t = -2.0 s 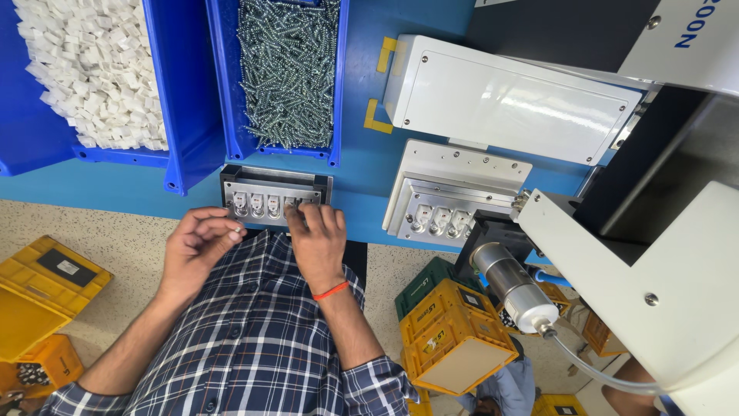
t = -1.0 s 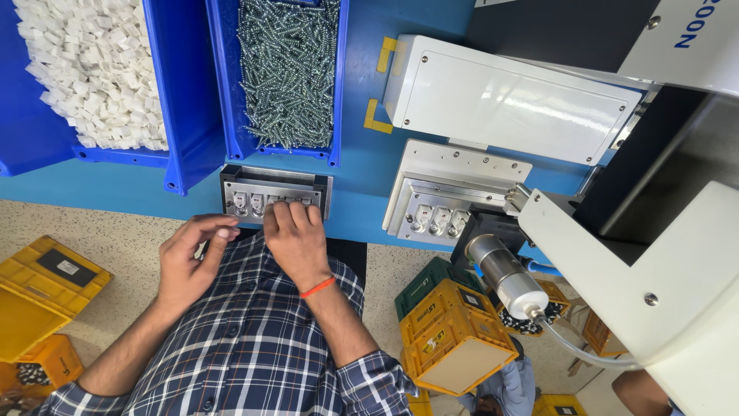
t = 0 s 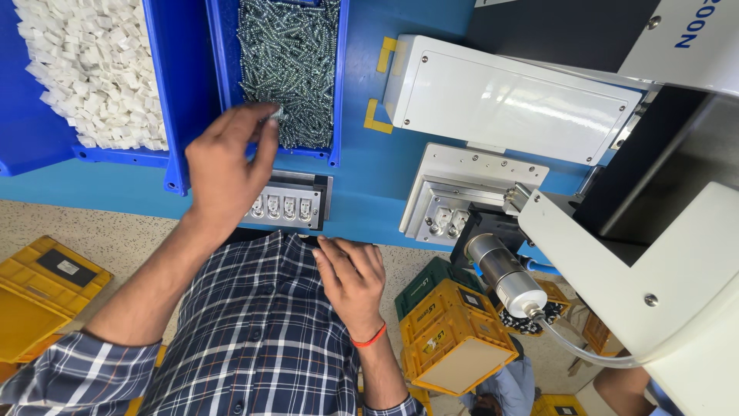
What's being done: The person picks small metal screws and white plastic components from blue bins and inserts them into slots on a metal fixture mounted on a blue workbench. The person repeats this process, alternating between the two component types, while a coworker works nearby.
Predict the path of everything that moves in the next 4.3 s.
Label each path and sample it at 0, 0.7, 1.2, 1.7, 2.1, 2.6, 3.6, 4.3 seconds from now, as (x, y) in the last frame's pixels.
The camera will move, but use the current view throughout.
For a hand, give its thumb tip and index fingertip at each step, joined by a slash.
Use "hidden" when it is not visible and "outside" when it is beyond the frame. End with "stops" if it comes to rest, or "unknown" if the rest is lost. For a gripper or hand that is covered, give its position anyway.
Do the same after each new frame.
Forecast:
small metal screw: (278, 113) (233, 242) (227, 237) hidden hidden hidden hidden hidden
small metal screw: hidden hidden (182, 273) (175, 240) (197, 238) (235, 215) hidden hidden
left hand: (270, 124)/(272, 111) (230, 256)/(238, 241) (186, 271)/(192, 267) (173, 245)/(180, 237) (195, 245)/(203, 238) (185, 227)/(188, 217) (244, 196)/(244, 154) (131, 70)/(124, 61)
right hand: (313, 252)/(321, 238) (242, 261)/(240, 246) (237, 244)/(240, 234) (259, 215)/(256, 205) (211, 257)/(208, 250) (237, 227)/(235, 220) (238, 223)/(241, 224) (263, 258)/(266, 246)

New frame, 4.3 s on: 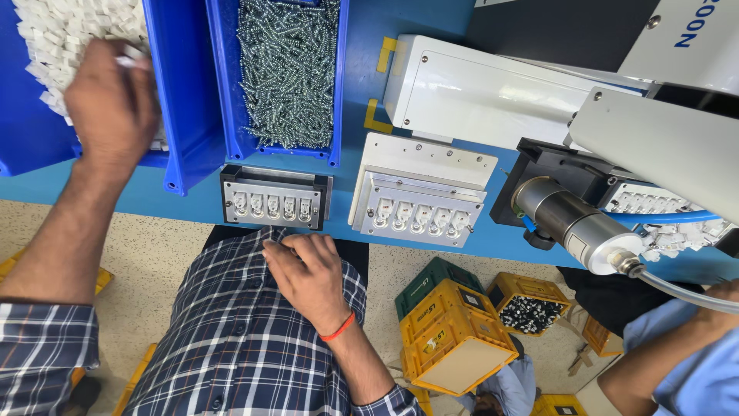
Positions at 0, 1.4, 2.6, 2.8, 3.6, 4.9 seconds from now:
handful of small white plastic pieces: (131, 57) (173, 258) (87, 137) (132, 204) (203, 238) (242, 236)
left hand: (133, 69)/(126, 60) (142, 251)/(167, 241) (67, 116)/(91, 132) (121, 189)/(136, 203) (197, 232)/(217, 231) (249, 240)/(260, 220)
right hand: (263, 257)/(267, 245) (197, 298)/(181, 275) (321, 224)/(317, 213) (313, 222)/(313, 213) (304, 213)/(304, 205) (261, 236)/(265, 228)

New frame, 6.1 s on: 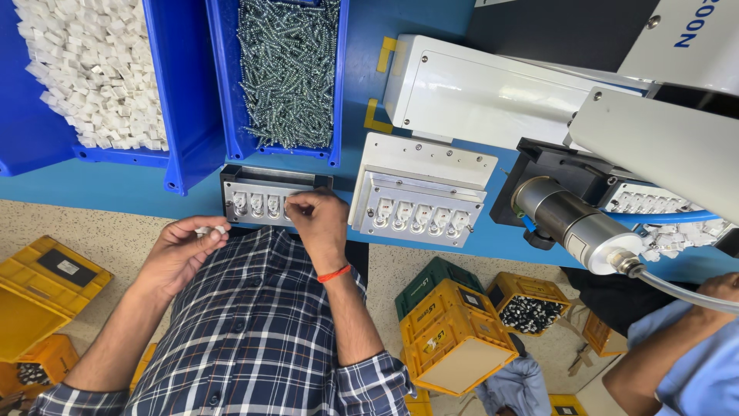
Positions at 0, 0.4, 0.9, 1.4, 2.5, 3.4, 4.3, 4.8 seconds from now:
handful of small white plastic pieces: (210, 231) (214, 232) (207, 229) (210, 229) (213, 221) (194, 225) hidden hidden
left hand: (215, 234)/(221, 221) (233, 241)/(239, 228) (202, 218)/(219, 208) (215, 232)/(226, 219) (208, 225)/(221, 213) (199, 227)/(203, 221) (103, 185)/(75, 159) (228, 216)/(221, 193)
right hand: (287, 205)/(288, 199) (239, 250)/(232, 236) (272, 207)/(272, 200) (272, 203)/(272, 199) (253, 207)/(250, 199) (218, 236)/(217, 218) (237, 204)/(233, 198) (238, 206)/(242, 193)

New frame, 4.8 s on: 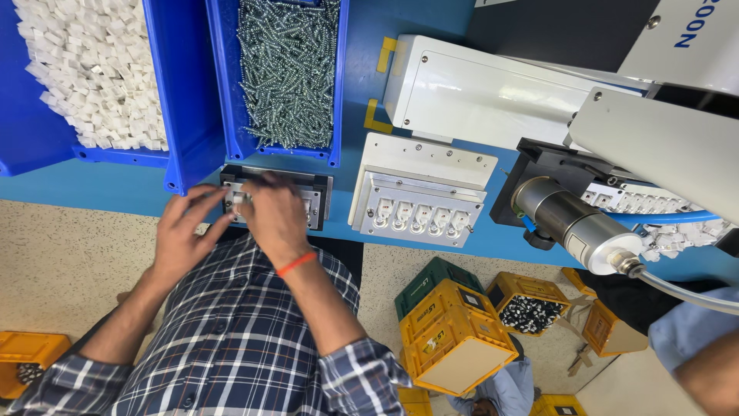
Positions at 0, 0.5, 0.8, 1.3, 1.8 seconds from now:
white plastic switch housing: (237, 201) (204, 217) hidden hidden hidden
white plastic switch housing: (272, 203) (272, 203) (271, 208) (207, 225) hidden
left hand: (228, 216)/(222, 194) (230, 239)/(225, 210) (268, 220)/(265, 201) (190, 218)/(214, 216) (126, 204)/(140, 194)
right hand: (239, 207)/(243, 193) (276, 230)/(282, 209) (283, 219)/(286, 210) (293, 217)/(293, 206) (121, 239)/(98, 233)

